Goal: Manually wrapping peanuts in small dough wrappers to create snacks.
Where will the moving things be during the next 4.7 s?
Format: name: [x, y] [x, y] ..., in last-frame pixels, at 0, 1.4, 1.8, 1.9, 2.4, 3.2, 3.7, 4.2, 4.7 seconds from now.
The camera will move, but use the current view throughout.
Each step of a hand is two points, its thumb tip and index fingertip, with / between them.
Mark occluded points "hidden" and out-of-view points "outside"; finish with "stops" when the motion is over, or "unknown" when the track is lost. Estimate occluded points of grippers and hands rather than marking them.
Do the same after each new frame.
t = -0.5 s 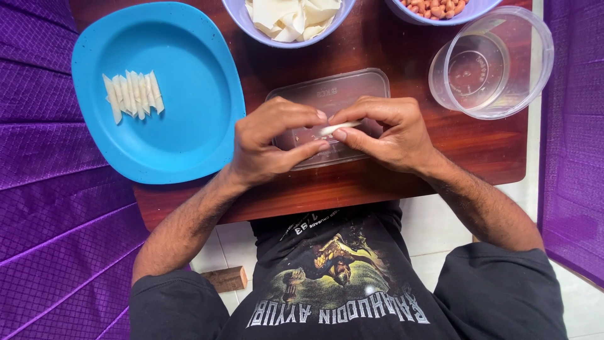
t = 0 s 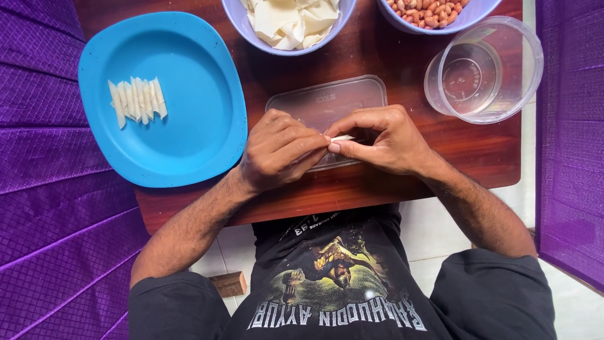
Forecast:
small rolled white dough snack: [338, 139] [159, 119] [155, 96] [154, 96] [153, 98] [151, 95] [151, 94] [150, 92] [146, 91]
left hand: [329, 142]/[327, 143] [134, 125]/[124, 126] [140, 119]/[125, 116] [141, 118]/[125, 117] [148, 119]/[128, 115] [150, 124]/[124, 104] [147, 115]/[128, 100] [162, 124]/[132, 94] [167, 120]/[142, 93]
right hand: [331, 145]/[326, 138] [166, 117]/[168, 111] [158, 95]/[147, 77] [160, 87]/[155, 77] [166, 97]/[148, 84] [166, 110]/[148, 85] [165, 105]/[148, 85] [164, 92]/[146, 82] [157, 58]/[146, 56]

